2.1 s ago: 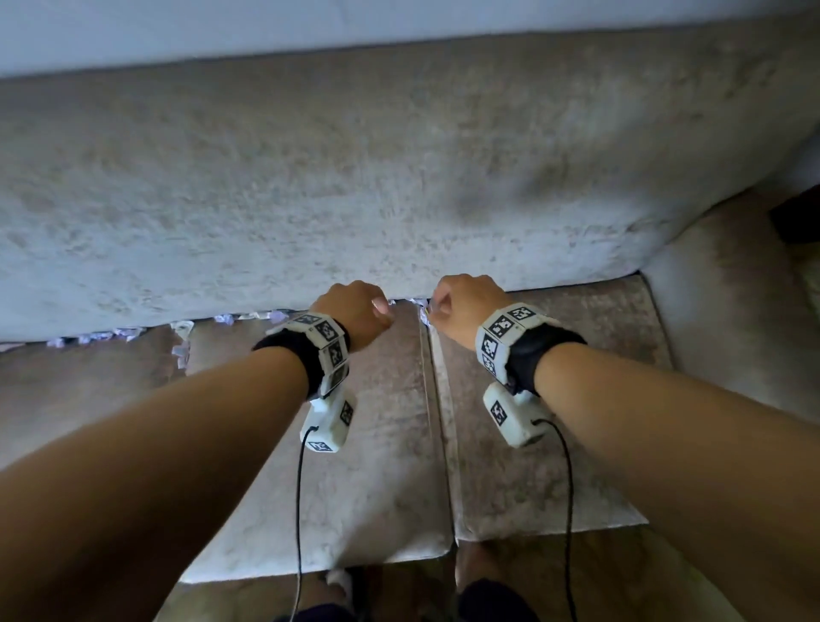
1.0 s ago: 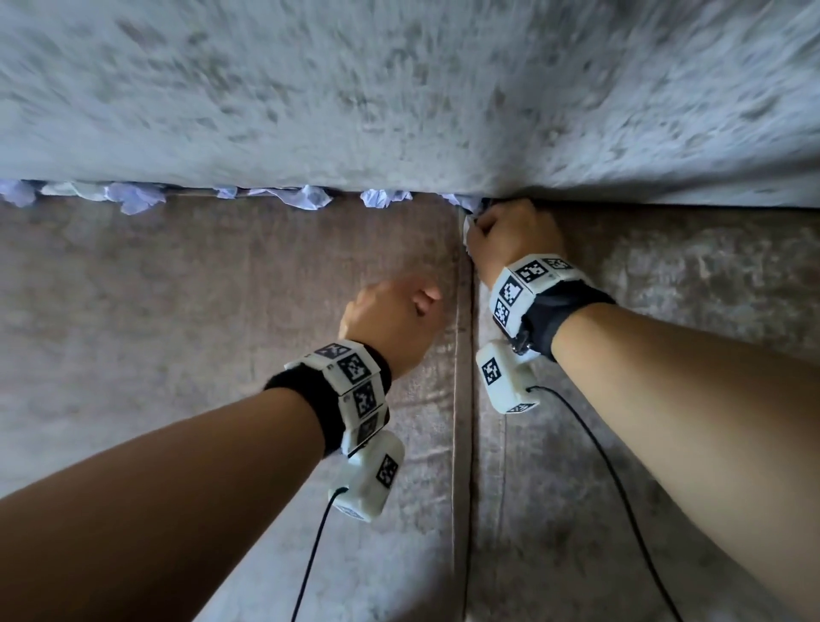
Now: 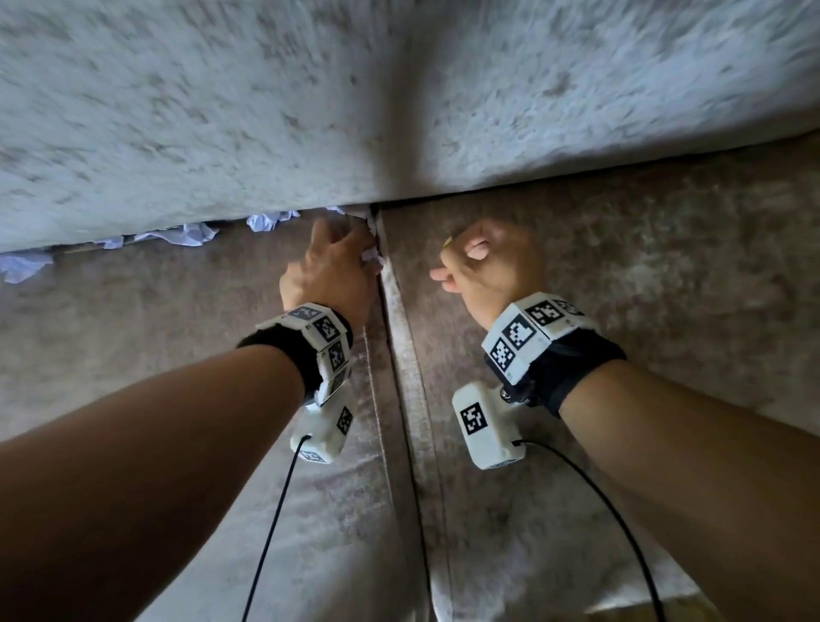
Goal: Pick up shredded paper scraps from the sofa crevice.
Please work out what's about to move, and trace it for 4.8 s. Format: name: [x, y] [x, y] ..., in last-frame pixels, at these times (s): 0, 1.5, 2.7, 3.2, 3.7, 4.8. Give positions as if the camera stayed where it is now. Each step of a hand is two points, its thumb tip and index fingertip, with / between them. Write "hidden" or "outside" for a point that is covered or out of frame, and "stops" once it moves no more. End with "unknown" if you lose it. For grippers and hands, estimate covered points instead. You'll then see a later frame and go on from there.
bunch of lavender paper scraps: [372, 255] hidden [252, 279] [146, 361] [58, 414] [96, 341]
bunch of white and lavender paper scraps: hidden [337, 226] [341, 262] [255, 257] [174, 252] [212, 305]
left hand: [376, 258]/[375, 238] [287, 301]/[291, 313] [267, 273]/[245, 307] [155, 358]/[148, 342] [65, 412]/[84, 396] [103, 332]/[120, 324]
right hand: [444, 249]/[452, 258] [335, 227]/[357, 252] [336, 266]/[327, 279] [221, 286]/[260, 330] [149, 260]/[200, 245] [237, 283]/[251, 311]

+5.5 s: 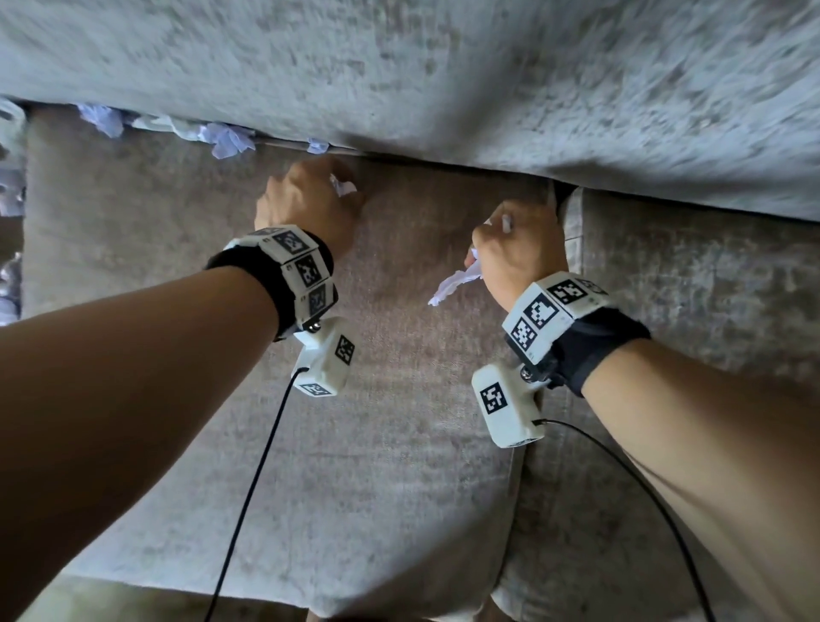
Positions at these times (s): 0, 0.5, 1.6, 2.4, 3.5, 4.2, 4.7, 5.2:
bunch of lavender paper scraps: [342, 186] [301, 251] [203, 302] [162, 260] [228, 132] [216, 192] [92, 228] [128, 232]
bunch of white and lavender paper scraps: [464, 274] [422, 281] [329, 208] [322, 218] [348, 250] [309, 239] [209, 175] [169, 133]
left hand: [359, 186]/[357, 178] [330, 243]/[324, 262] [231, 296]/[226, 312] [188, 252]/[188, 272] [224, 150]/[232, 147] [215, 176]/[214, 182] [96, 214]/[86, 221] [114, 212]/[131, 197]
right hand: [480, 239]/[480, 250] [434, 233]/[419, 243] [298, 166]/[313, 157] [300, 139]/[331, 149] [338, 188]/[353, 212] [296, 198]/[306, 204] [176, 153]/[185, 144] [169, 121]/[202, 136]

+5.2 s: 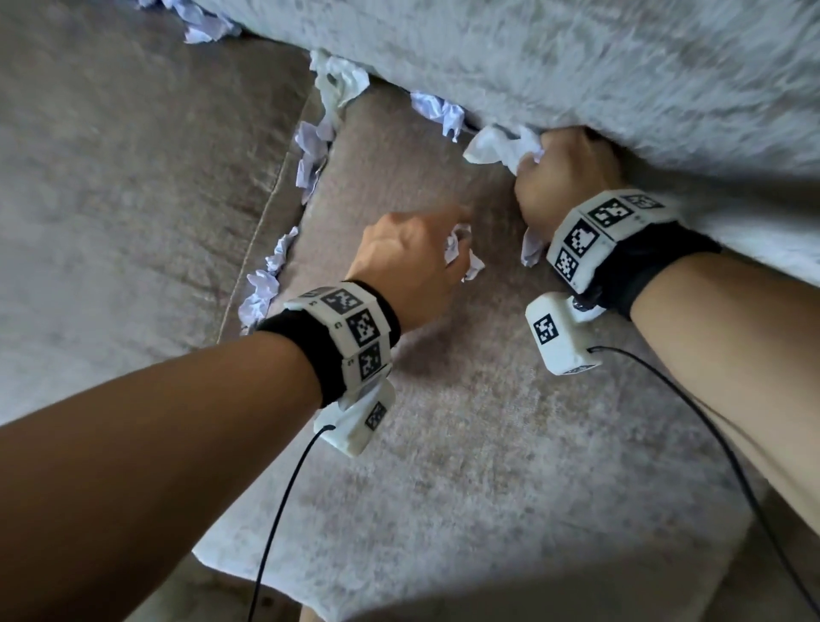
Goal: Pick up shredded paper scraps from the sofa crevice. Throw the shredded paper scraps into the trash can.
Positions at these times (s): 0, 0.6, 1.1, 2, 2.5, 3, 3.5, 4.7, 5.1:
bunch of lavender paper scraps: [460, 251] [472, 237] [458, 136] [467, 232] hidden hidden hidden hidden outside
bunch of white and lavender paper scraps: [510, 154] [595, 239] [599, 252] [718, 408] hidden hidden hidden hidden outside
left hand: [465, 231]/[472, 215] [490, 212]/[473, 218] [465, 150]/[462, 119] [476, 248]/[457, 230] unknown
right hand: [528, 146]/[539, 166] [573, 197]/[592, 229] [567, 216]/[603, 249] [605, 258]/[662, 307] unknown

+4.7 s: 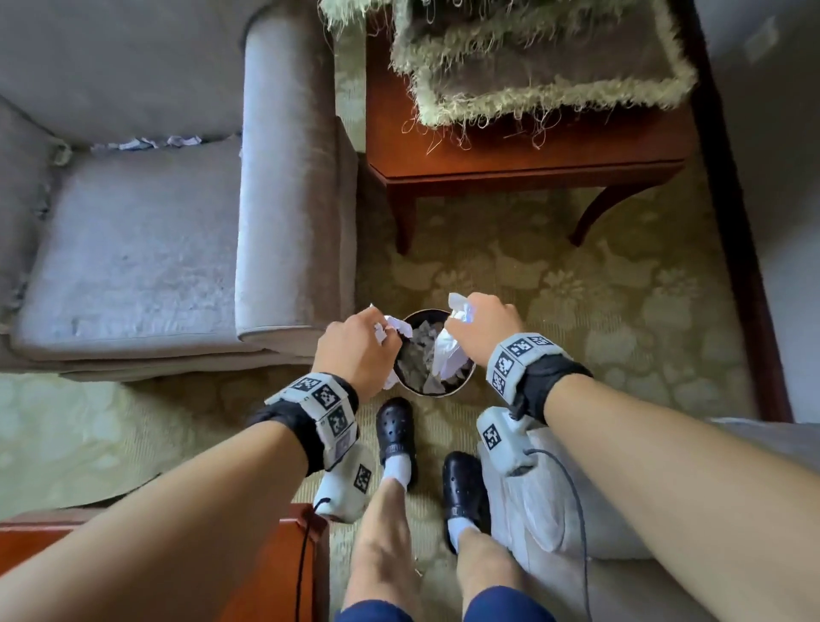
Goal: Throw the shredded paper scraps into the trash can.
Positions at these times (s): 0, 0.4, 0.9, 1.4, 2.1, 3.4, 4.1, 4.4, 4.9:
small coin: hidden hidden hidden hidden hidden hidden [448, 343] [453, 340] [435, 325]
bunch of lavender paper scraps: [391, 331] [399, 318] [399, 339] [408, 340] [435, 333] [431, 343] [428, 341] [432, 343] hidden
bunch of white and lavender paper scraps: [451, 341] [437, 335] [432, 341] [432, 342] [440, 350] stops
left hand: [392, 324]/[388, 332] [393, 315]/[393, 321] [401, 339]/[400, 347] [409, 337]/[407, 346] [437, 329]/[436, 339] [447, 352]/[437, 346] [444, 346]/[429, 342] [451, 347]/[443, 340] [420, 339]/[413, 334]
right hand: [459, 318]/[468, 320] [446, 331]/[451, 332] [434, 352]/[437, 342] [427, 358]/[438, 328] [452, 346]/[456, 335] [453, 337]/[454, 340] [449, 346]/[448, 343] [455, 343]/[455, 340] [439, 329]/[439, 329]

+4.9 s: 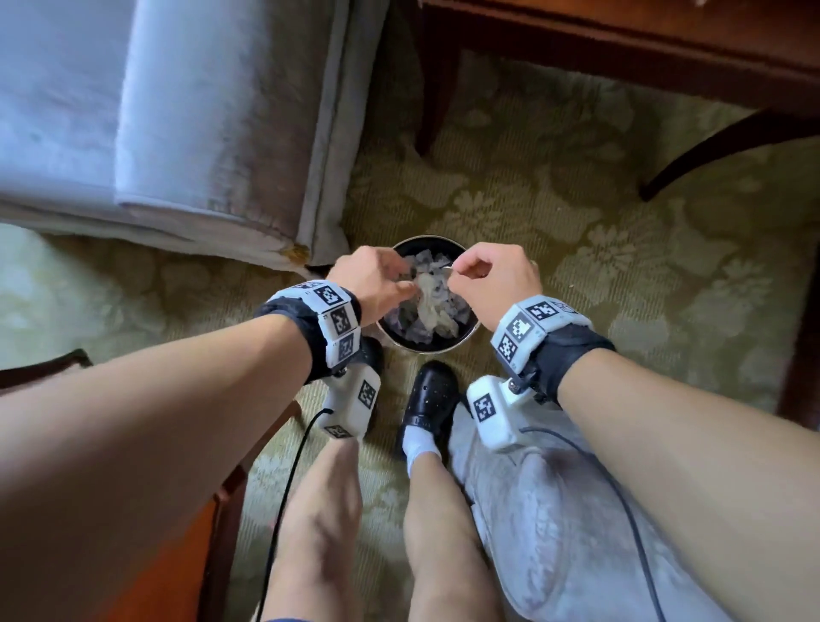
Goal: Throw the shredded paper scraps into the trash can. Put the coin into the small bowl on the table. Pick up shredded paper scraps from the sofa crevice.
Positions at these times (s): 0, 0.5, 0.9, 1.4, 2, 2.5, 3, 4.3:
small coin: [447, 268] [45, 362] outside outside outside hidden hidden hidden
left hand: [418, 283]/[409, 271] [24, 385]/[43, 374] outside outside outside outside outside unknown
right hand: [452, 276]/[452, 275] [64, 370]/[59, 365] outside outside outside outside outside unknown

